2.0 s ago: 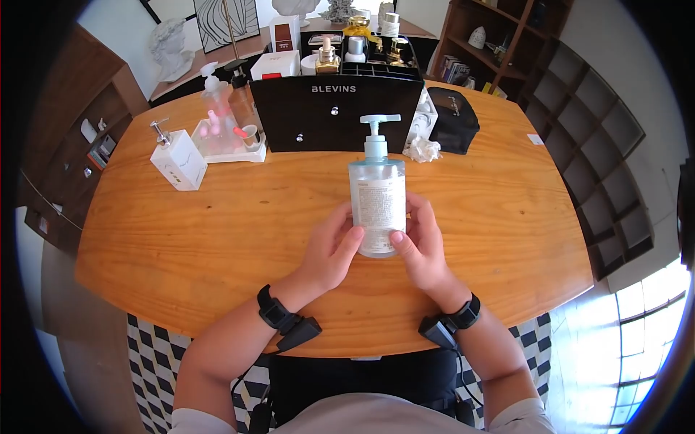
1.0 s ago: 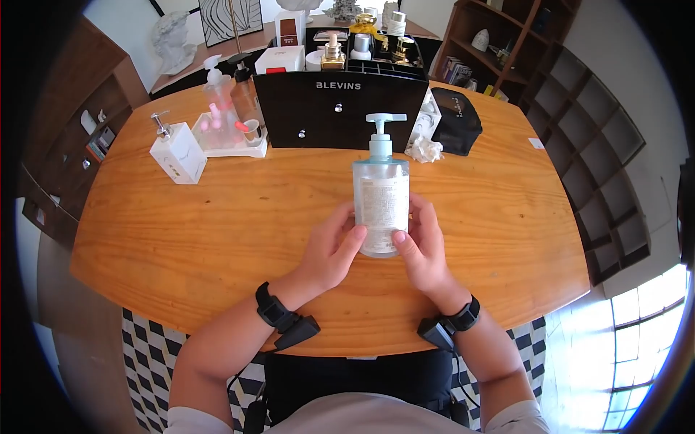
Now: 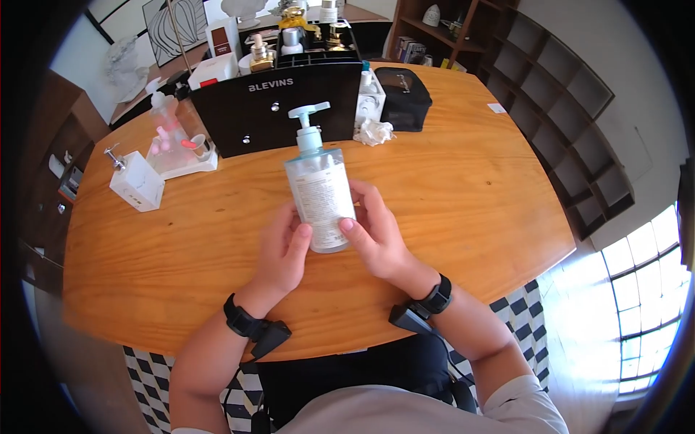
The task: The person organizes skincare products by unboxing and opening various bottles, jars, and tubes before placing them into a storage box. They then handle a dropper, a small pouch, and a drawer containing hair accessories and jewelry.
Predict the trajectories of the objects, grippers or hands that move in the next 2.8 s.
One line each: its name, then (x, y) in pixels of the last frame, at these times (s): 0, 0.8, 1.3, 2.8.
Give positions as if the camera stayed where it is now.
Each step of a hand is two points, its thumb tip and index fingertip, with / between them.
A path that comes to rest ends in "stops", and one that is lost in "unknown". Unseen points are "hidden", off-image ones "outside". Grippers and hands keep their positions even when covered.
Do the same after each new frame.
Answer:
clear pump bottle with light blue top: (320, 193) (323, 195) (324, 196) (132, 133)
left hand: (306, 223)/(312, 200) (307, 222)/(313, 204) (307, 221)/(311, 202) (133, 145)/(132, 127)

